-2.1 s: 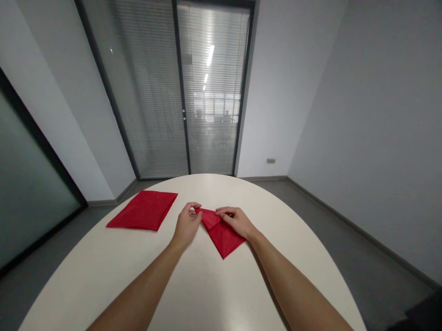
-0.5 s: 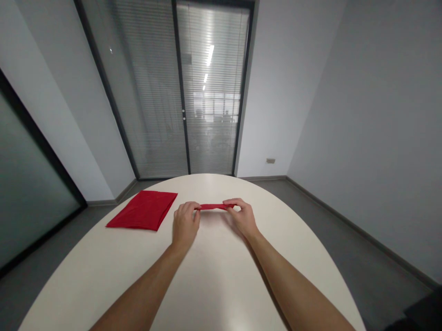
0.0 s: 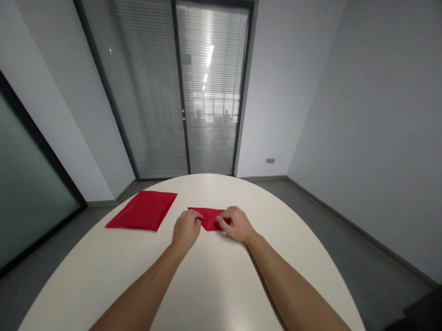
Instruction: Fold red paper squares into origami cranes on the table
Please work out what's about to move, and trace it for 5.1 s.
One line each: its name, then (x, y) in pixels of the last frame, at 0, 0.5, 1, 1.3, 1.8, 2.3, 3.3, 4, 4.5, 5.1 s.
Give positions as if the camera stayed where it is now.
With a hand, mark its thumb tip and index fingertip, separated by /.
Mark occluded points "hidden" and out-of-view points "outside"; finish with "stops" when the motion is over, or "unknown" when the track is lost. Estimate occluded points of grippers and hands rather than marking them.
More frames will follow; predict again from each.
left hand: (196, 219)/(203, 219) (208, 225)/(206, 213) (202, 219)/(196, 210) (205, 222)/(205, 214) (205, 223)/(209, 216) (209, 225)/(211, 225) (207, 224)/(211, 220) (208, 223)/(212, 219) (213, 227)/(219, 224) (210, 227)/(210, 216)
right hand: (218, 218)/(222, 228) (214, 225)/(206, 217) (215, 226)/(207, 217) (215, 227)/(208, 217) (214, 233)/(207, 217) (213, 225)/(211, 225) (223, 216)/(221, 205) (215, 223)/(217, 209) (216, 224)/(211, 211) (214, 225)/(217, 209)

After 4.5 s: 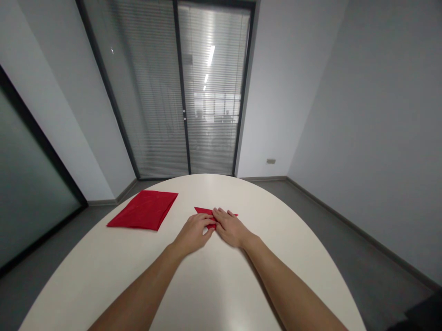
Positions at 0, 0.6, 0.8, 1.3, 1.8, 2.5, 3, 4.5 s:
left hand: (213, 227)/(219, 224) (210, 227)/(210, 216) (210, 227)/(209, 215) (203, 223)/(209, 224) (208, 221)/(206, 219) (210, 224)/(209, 217) (208, 223)/(210, 218) (202, 216)/(206, 209)
right hand: (216, 224)/(211, 212) (215, 225)/(217, 209) (215, 224)/(217, 210) (217, 224)/(214, 210) (217, 224)/(211, 217) (220, 221)/(213, 218) (221, 220)/(214, 215) (220, 217)/(219, 203)

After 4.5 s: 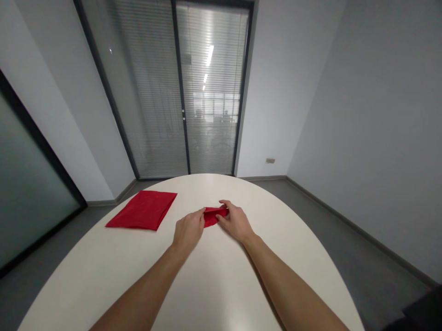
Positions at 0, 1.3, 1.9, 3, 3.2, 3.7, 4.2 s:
folded red paper: (213, 216) (205, 214) (206, 214) (206, 222) (209, 223) (214, 225) (215, 225)
left hand: (202, 216)/(206, 209) (195, 210)/(197, 207) (199, 211)/(202, 206) (199, 210)/(200, 208) (201, 210)/(201, 210) (201, 209)/(203, 207) (202, 213)/(206, 210)
right hand: (219, 216)/(219, 202) (216, 215)/(213, 204) (221, 210)/(215, 208) (225, 205)/(220, 204) (222, 207)/(218, 206) stops

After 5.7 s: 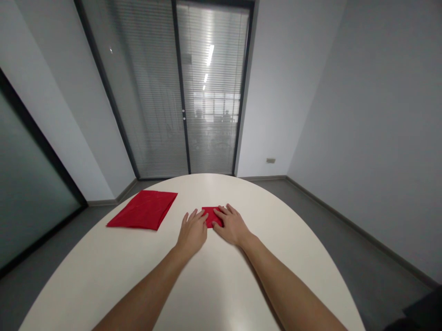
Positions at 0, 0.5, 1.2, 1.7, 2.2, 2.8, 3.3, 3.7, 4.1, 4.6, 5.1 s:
left hand: (203, 223)/(208, 214) (201, 224)/(211, 218) (209, 223)/(213, 218) (209, 223)/(211, 217) (207, 222)/(210, 220) (204, 219)/(206, 220) (204, 222)/(211, 221) (204, 224)/(211, 220) (207, 227)/(215, 224) (208, 228)/(215, 219) (212, 229)/(215, 218)
right hand: (215, 223)/(214, 210) (219, 220)/(215, 211) (214, 225)/(216, 210) (216, 220)/(216, 218) (217, 214)/(219, 221) (218, 215)/(218, 218) (221, 217)/(217, 212) (217, 219)/(213, 218) (218, 219)/(212, 215) (218, 218)/(213, 213) (222, 215)/(218, 216)

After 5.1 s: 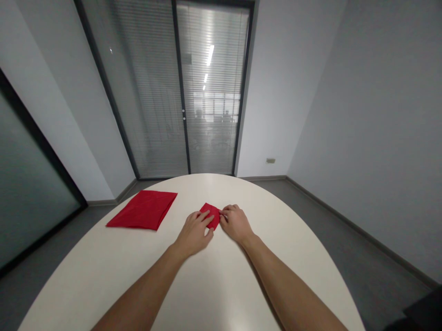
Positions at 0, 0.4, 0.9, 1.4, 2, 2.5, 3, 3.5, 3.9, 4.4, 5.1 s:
left hand: (212, 229)/(215, 218) (212, 230)/(215, 219) (211, 225)/(211, 215) (210, 226)/(211, 216) (208, 227)/(211, 215) (205, 219)/(208, 219) (203, 219)/(205, 215) (203, 220)/(206, 211) (200, 220)/(208, 215) (204, 222)/(208, 219) (210, 226)/(212, 217)
right hand: (222, 215)/(218, 216) (217, 217)/(212, 214) (216, 222)/(209, 216) (219, 217)/(212, 215) (219, 220)/(214, 221) (218, 217)/(217, 222) (217, 219)/(214, 221) (219, 221)/(209, 217) (219, 221)/(209, 218) (218, 221)/(213, 225) (217, 223)/(209, 220)

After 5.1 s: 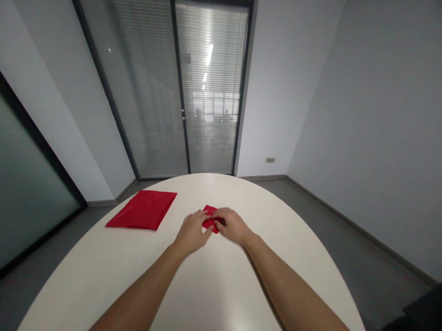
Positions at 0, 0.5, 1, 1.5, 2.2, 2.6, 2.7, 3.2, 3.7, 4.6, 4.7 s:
folded red paper: (211, 219) (210, 219) (210, 220) (210, 220) (212, 223) (212, 222) (212, 223) (213, 225) stops
left hand: (210, 226)/(212, 217) (210, 224)/(209, 214) (206, 222)/(207, 213) (209, 229)/(206, 213) (209, 226)/(209, 213) (208, 223)/(209, 213) (207, 222)/(209, 213) (208, 222)/(210, 214) (209, 221)/(210, 213) (204, 222)/(208, 220) (203, 220)/(206, 219)
right hand: (217, 223)/(209, 220) (217, 224)/(212, 219) (217, 223)/(212, 221) (214, 232)/(209, 219) (219, 222)/(212, 216) (218, 220)/(211, 215) (218, 221)/(211, 215) (218, 219)/(212, 215) (219, 219)/(216, 216) (224, 215)/(221, 213) (224, 215)/(222, 212)

